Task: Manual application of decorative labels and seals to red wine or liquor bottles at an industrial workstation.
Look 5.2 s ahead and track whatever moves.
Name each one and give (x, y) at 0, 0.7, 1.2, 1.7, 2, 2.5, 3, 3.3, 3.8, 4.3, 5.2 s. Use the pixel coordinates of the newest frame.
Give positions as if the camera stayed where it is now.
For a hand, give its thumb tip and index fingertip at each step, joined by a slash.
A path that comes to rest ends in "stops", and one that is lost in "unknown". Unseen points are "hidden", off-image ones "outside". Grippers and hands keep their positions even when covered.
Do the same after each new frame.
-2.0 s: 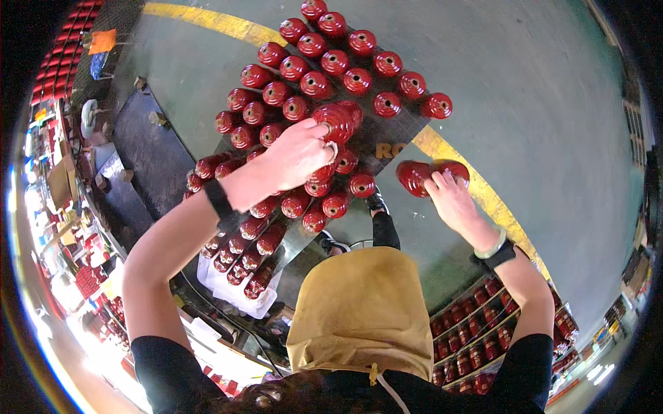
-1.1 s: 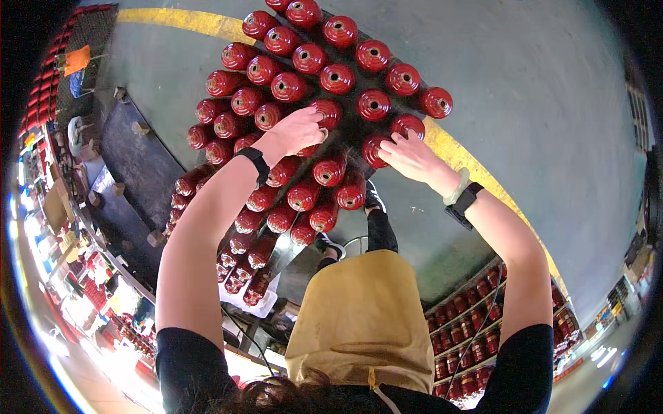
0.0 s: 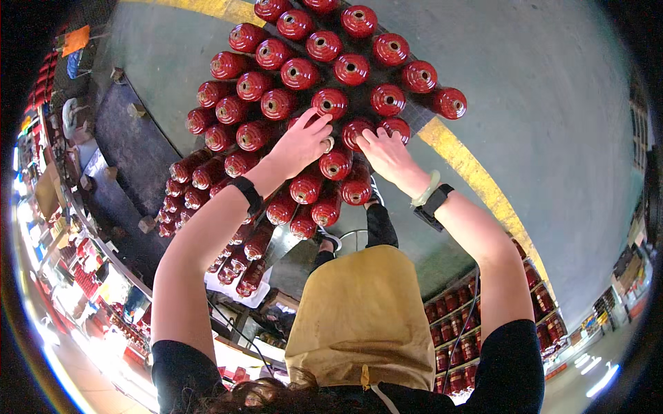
red glass bottle: (394, 130) (414, 122) (414, 122) (414, 122) (414, 122) (414, 122) (414, 122) (414, 122) (414, 122) (414, 122) hidden
red glass bottle: hidden (237, 230) (243, 226) (219, 280) (301, 271) (390, 164) (385, 159) (383, 159) (383, 159) (383, 159) hidden
red glass bottle: hidden hidden (258, 241) (258, 241) (258, 241) (258, 241) (258, 241) (258, 241) (263, 237) (269, 224) (304, 220)
left hand: (314, 150)/(322, 141) (260, 242)/(255, 235) (242, 233)/(234, 231) (224, 291)/(214, 285) (301, 295)/(299, 292) (389, 178)/(391, 171) (389, 180)/(388, 158) (330, 266)/(325, 257) (280, 324)/(273, 319) (294, 328)/(288, 324) (323, 356)/(320, 352)
right hand: (370, 152)/(364, 141) (409, 132)/(396, 119) (395, 156)/(381, 145) (349, 252)/(342, 246) (369, 267)/(365, 248) (403, 173)/(405, 156) (405, 165)/(409, 150) (375, 220)/(378, 219) (269, 241)/(263, 234) (275, 230)/(271, 223) (357, 284)/(358, 281)

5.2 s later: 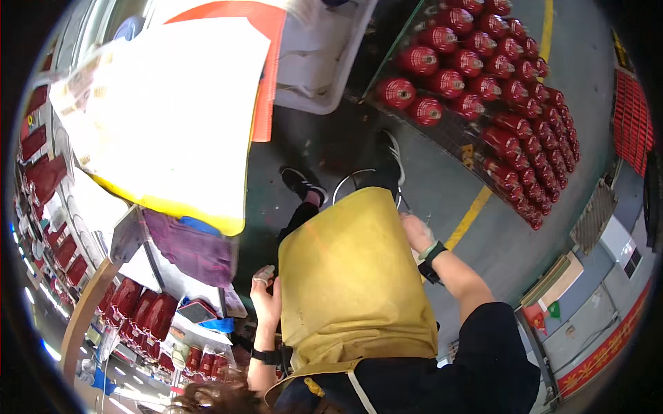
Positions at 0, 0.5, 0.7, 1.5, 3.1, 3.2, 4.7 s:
left hand: (277, 279)/(272, 268) (278, 274)/(273, 273) (292, 271)/(288, 270) (283, 235)/(285, 228) (316, 252)/(318, 248) (317, 254)/(320, 250) (113, 273)/(110, 290)
right hand: (395, 227)/(395, 225) (365, 223)/(367, 221) (346, 192)/(348, 189) (299, 120)/(302, 115) (312, 101)/(316, 95) (309, 102)/(313, 96) (294, 96)/(298, 89)

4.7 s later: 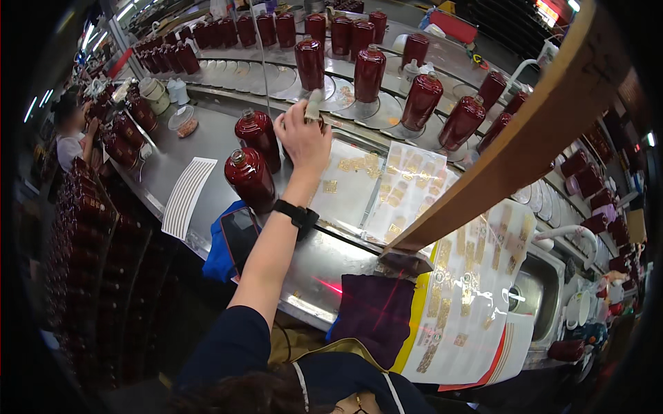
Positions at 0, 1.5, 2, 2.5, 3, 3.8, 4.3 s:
red glass bottle: (295, 140) (393, 316) (392, 294) (390, 303) (390, 299) (391, 303) (395, 302)
left hand: (327, 124)/(313, 105) (401, 317)/(393, 295) (397, 330)/(391, 291) (387, 340)/(399, 306) (394, 340)/(375, 280) (397, 325)/(381, 271) (399, 317)/(386, 268)
right hand: (406, 344)/(406, 342) (365, 355)/(422, 321) (377, 342)/(409, 309) (469, 283)/(469, 273) (530, 279)/(527, 278) (436, 201)/(446, 209) (484, 247)/(487, 248)

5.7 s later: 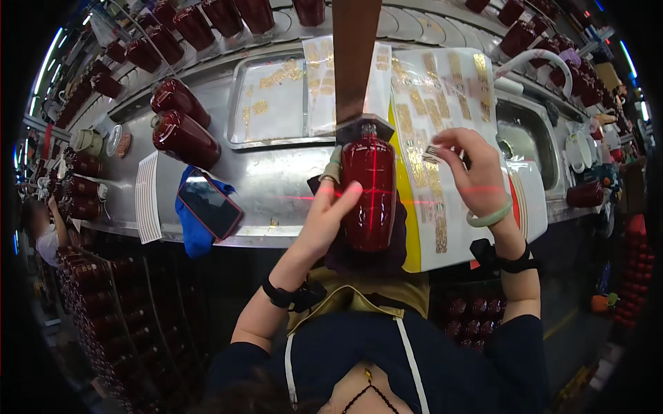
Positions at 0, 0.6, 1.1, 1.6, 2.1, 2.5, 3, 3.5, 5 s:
gold Chinese character decal: (432, 154) (378, 173) (375, 176) stops
dark green squeegee: hidden hidden (410, 154) (409, 155) (409, 155) (417, 163) (413, 185) (415, 174) (410, 119)
left hand: (359, 184)/(344, 149) (376, 190)/(348, 149) (376, 196)/(348, 156) (375, 197)/(345, 153) (375, 197)/(346, 153) (362, 180)/(339, 148) (362, 174)/(343, 147) (371, 180)/(345, 148) (361, 175)/(346, 148)
right hand: (443, 150)/(440, 139) (387, 164)/(383, 145) (372, 149)/(378, 143) (367, 153)/(377, 144) (367, 152)/(378, 144) (383, 154)/(388, 141) (376, 181)/(390, 149) (379, 166)/(387, 147) (404, 120)/(396, 104)

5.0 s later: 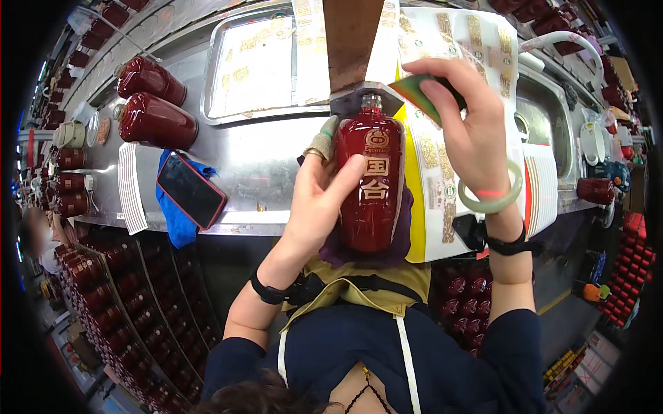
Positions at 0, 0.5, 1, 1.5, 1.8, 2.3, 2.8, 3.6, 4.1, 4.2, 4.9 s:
gold band decal with green seal: hidden hidden hidden hidden hidden hidden hidden (464, 134) (464, 134) (462, 146) (479, 125)
dark green squeegee: (427, 93) (419, 176) (428, 118) (368, 96) (381, 212) (398, 149) (349, 100) (548, 129) (532, 121) (529, 119) (513, 112)
left hand: (361, 159)/(343, 121) (361, 175)/(338, 132) (360, 175)/(341, 128) (257, 168)/(297, 123) (338, 229)/(353, 146) (344, 166)/(356, 107) (251, 192)/(297, 116) (318, 192)/(304, 122) (312, 189)/(304, 122) (313, 187)/(304, 120) (298, 189)/(300, 120)
right hand: (418, 94)/(410, 73) (380, 185)/(399, 135) (430, 128)/(431, 91) (382, 127)/(367, 110) (410, 207)/(405, 195) (413, 141)/(410, 115) (378, 119)/(364, 100) (533, 121)/(539, 118) (464, 124)/(447, 104) (462, 134)/(448, 112) (502, 118)/(506, 106)

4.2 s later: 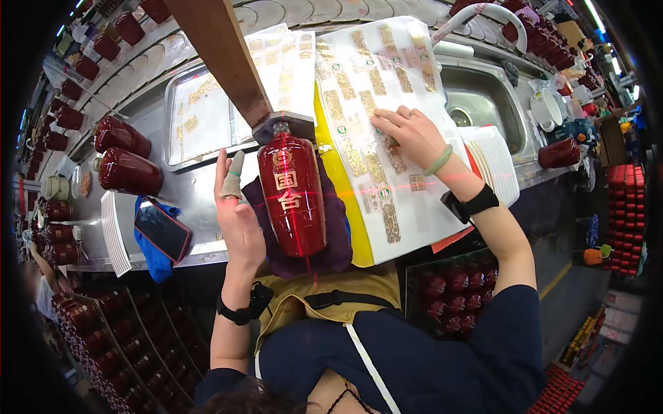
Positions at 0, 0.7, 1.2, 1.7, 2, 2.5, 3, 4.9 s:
gold band decal with green seal: (392, 148) (418, 127) (406, 143) (272, 252) (293, 229) (298, 218) stops
dark green squeegee: (464, 106) (452, 105) (440, 122) (379, 205) (375, 207) (364, 203) stops
left hand: (238, 205)/(237, 155) (225, 207)/(234, 155) (218, 200)/(272, 141) (257, 238)/(262, 211) (269, 227)/(264, 201) (276, 215)/(268, 187) (276, 216)/(268, 186) (278, 216)/(264, 201)
right hand: (396, 139)/(375, 121) (441, 114)/(444, 101) (404, 126)/(417, 132) (328, 218)/(344, 218) (338, 210)/(352, 215) (333, 202)/(335, 203) (334, 202)/(334, 205) (338, 202)/(342, 199)

